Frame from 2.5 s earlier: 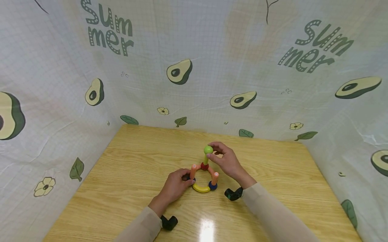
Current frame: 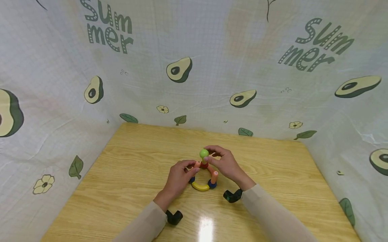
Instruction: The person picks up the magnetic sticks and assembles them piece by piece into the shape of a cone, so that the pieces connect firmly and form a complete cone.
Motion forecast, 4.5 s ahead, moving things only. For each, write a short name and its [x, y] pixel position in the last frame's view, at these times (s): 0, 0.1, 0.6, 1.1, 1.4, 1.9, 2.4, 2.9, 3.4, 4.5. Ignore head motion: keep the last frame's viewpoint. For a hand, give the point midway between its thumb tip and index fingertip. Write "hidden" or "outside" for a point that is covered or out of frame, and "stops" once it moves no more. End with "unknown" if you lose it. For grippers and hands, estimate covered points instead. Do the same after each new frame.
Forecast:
left hand: [200, 168] [200, 167] [200, 167] [200, 167] [200, 167] [199, 166] [201, 160] [203, 158] [204, 159] [207, 161]
right hand: [204, 155] [204, 156] [203, 158] [202, 159] [202, 159] [205, 159] [216, 165] [217, 177] [211, 175] [208, 172]

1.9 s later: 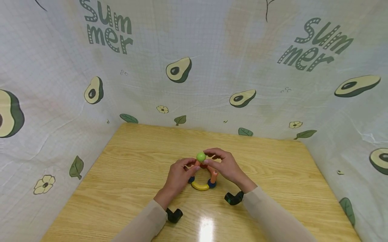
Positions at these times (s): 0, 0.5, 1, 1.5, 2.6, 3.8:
orange magnetic stick: [214, 177] [214, 177] [214, 177] [211, 174] [209, 172] [212, 165]
left hand: [199, 166] [201, 160] [202, 157] [204, 158] [206, 160] [198, 179]
right hand: [204, 159] [216, 165] [217, 177] [211, 175] [208, 172] [216, 174]

